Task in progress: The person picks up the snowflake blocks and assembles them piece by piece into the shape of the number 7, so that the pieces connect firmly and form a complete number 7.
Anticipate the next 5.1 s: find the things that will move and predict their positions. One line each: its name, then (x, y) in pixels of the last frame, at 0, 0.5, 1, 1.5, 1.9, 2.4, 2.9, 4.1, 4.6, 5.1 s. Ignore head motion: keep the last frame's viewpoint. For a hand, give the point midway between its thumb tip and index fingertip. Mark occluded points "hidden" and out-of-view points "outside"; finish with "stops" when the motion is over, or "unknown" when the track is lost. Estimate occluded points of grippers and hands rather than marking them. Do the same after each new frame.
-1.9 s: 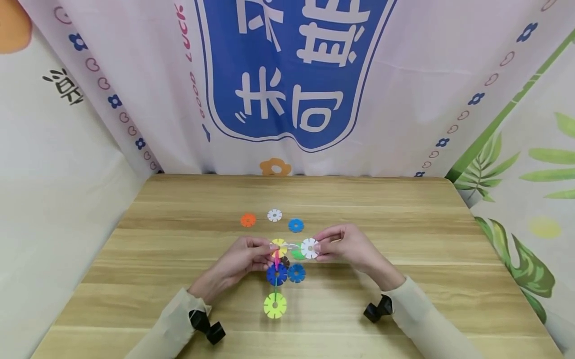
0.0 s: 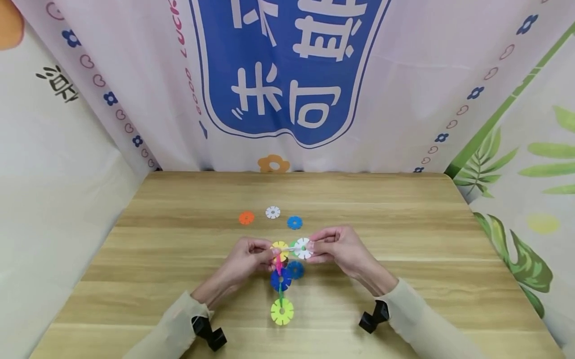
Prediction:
multicolored snowflake block chain: (280, 270) (274, 279) (276, 236) (261, 225) (245, 219) (246, 218) (248, 217) (256, 211) stops
white snowflake block: (304, 248) (296, 254) (302, 229) (284, 240) (268, 232) (268, 228) (270, 227) (278, 217) stops
light blue snowflake block: (296, 270) (296, 270) (296, 270) (296, 270) (296, 270) (296, 270) (297, 272) (291, 227) (288, 228) (287, 230)
left hand: (272, 256) (278, 247) (271, 242) (273, 238) (257, 231) (257, 228) (258, 227) (267, 220) (272, 221) (272, 226)
right hand: (300, 246) (292, 249) (300, 228) (281, 244) (285, 264) (287, 273) (292, 269) (285, 236) stops

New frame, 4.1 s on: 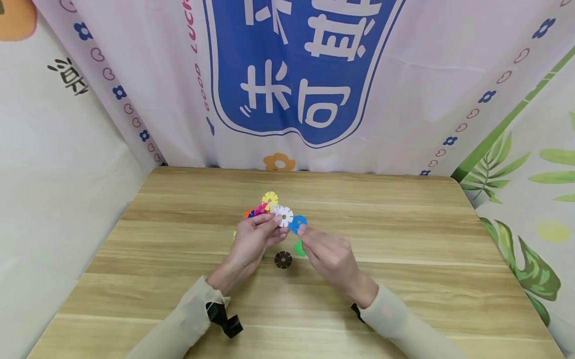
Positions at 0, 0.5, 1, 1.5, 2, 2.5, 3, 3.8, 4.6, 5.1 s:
multicolored snowflake block chain: (262, 209) (263, 210) (263, 212) (262, 213) (260, 211) (260, 211) (258, 213) (262, 217) (242, 211) (248, 212)
white snowflake block: (284, 216) (287, 217) (286, 220) (284, 219) (283, 219) (284, 218) (278, 219) (283, 225) (263, 218) (268, 217)
light blue snowflake block: (298, 226) (296, 228) (295, 229) (292, 228) (290, 230) (291, 227) (289, 222) (291, 234) (274, 229) (279, 227)
left hand: (273, 219) (278, 220) (278, 225) (277, 225) (272, 224) (272, 223) (273, 222) (278, 234) (257, 227) (262, 225)

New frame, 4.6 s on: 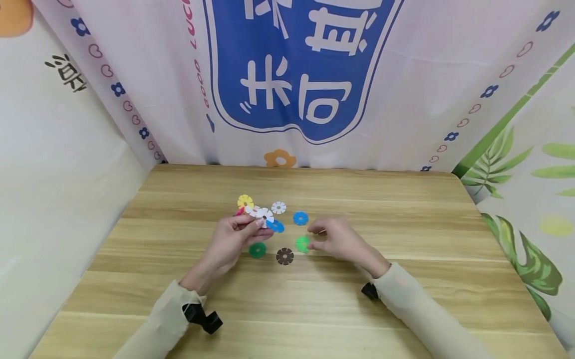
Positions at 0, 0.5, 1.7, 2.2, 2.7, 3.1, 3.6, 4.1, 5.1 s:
multicolored snowflake block chain: (243, 208) (249, 209) (250, 205) (251, 207) (254, 212) (252, 213) (255, 201) (251, 194) (248, 204)
white snowflake block: (264, 215) (269, 214) (269, 209) (272, 210) (276, 215) (275, 218) (277, 210) (275, 207) (273, 212)
light blue snowflake block: (275, 226) (280, 225) (283, 214) (285, 214) (288, 221) (288, 225) (285, 218) stops
light green snowflake block: (304, 244) (303, 243) (304, 219) (302, 218) (304, 225) (302, 229) (293, 229) stops
left hand: (258, 224) (263, 222) (265, 213) (269, 213) (272, 221) (271, 224) (270, 216) (275, 217) (279, 224)
right hand: (300, 240) (294, 243) (301, 220) (299, 221) (300, 227) (296, 233) (291, 231) stops

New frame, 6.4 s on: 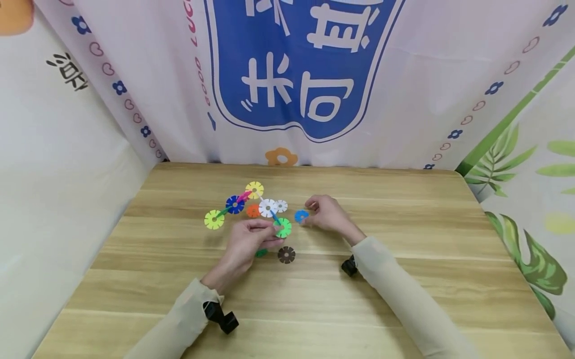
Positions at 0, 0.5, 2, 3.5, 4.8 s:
multicolored snowflake block chain: (247, 195) (252, 197) (253, 195) (245, 203) (245, 182)
white snowflake block: (268, 207) (272, 209) (274, 204) (269, 210) (263, 196)
light blue snowflake block: (276, 217) (281, 219) (283, 213) (279, 217) (270, 203)
light green snowflake block: (282, 227) (288, 228) (290, 221) (289, 224) (278, 212)
light blue snowflake block: (301, 216) (302, 218) (304, 234) (298, 231) (288, 221)
right hand: (296, 215) (296, 218) (302, 234) (294, 236) (285, 224)

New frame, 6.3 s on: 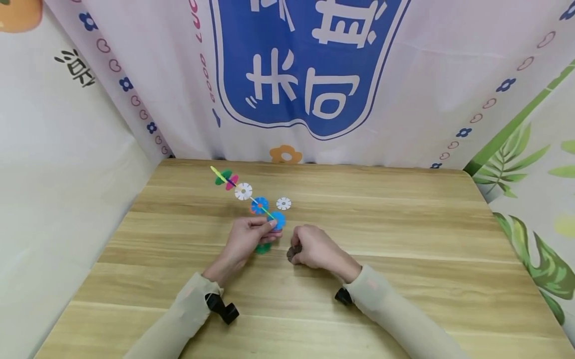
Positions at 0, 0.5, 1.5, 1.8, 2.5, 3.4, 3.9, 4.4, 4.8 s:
multicolored snowflake block chain: (238, 186) (245, 182) (250, 185) (249, 186) (251, 191) (249, 198) (239, 188) (235, 182) (223, 180)
white snowflake block: (252, 198) (259, 195) (265, 197) (265, 198) (266, 202) (264, 209) (257, 199) (247, 197) (236, 195)
light blue snowflake block: (260, 206) (267, 202) (273, 203) (273, 203) (274, 208) (272, 213) (267, 206) (255, 203) (244, 201)
light green snowflake block: (268, 213) (276, 209) (281, 208) (281, 208) (282, 213) (279, 218) (277, 209) (264, 210) (253, 207)
light blue snowflake block: (277, 220) (284, 217) (290, 215) (290, 215) (291, 220) (288, 224) (286, 217) (274, 219) (262, 216)
brown snowflake block: (294, 253) (302, 226) (305, 222) (304, 222) (302, 227) (298, 230) (298, 222) (284, 225) (271, 223)
left hand: (268, 224) (276, 220) (282, 219) (282, 219) (284, 226) (279, 232) (281, 226) (272, 227) (261, 224)
right hand: (284, 253) (297, 225) (300, 225) (301, 225) (298, 231) (291, 235) (293, 223) (288, 217) (280, 201)

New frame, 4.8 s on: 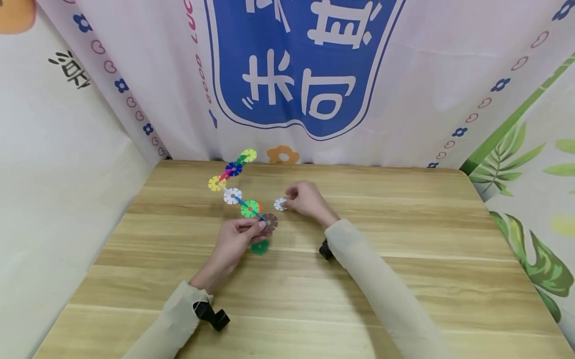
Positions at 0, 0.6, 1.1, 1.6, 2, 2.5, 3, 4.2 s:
multicolored snowflake block chain: (220, 182) (226, 181) (232, 175) (239, 178) (240, 181) (240, 186) stops
white snowflake block: (233, 196) (238, 196) (244, 188) (250, 192) (252, 195) (252, 198) stops
light blue snowflake block: (241, 202) (247, 202) (252, 195) (258, 198) (260, 201) (260, 203) stops
light green snowflake block: (250, 208) (255, 208) (261, 202) (267, 205) (268, 207) (268, 208) stops
light blue snowflake block: (260, 216) (265, 216) (271, 212) (277, 213) (278, 215) (278, 215) (279, 217) (274, 220)
brown snowflake block: (269, 223) (273, 222) (279, 218) (285, 220) (286, 221) (287, 220) (287, 223) (283, 226)
white snowflake block: (280, 204) (287, 208) (300, 216) (302, 230) (301, 228) (300, 228) (297, 230) (290, 230)
left hand: (258, 225) (263, 223) (269, 219) (274, 220) (275, 222) (275, 222) (278, 226) (275, 232)
right hand: (277, 201) (283, 209) (297, 214) (299, 229) (299, 229) (297, 232) (292, 234) (285, 238)

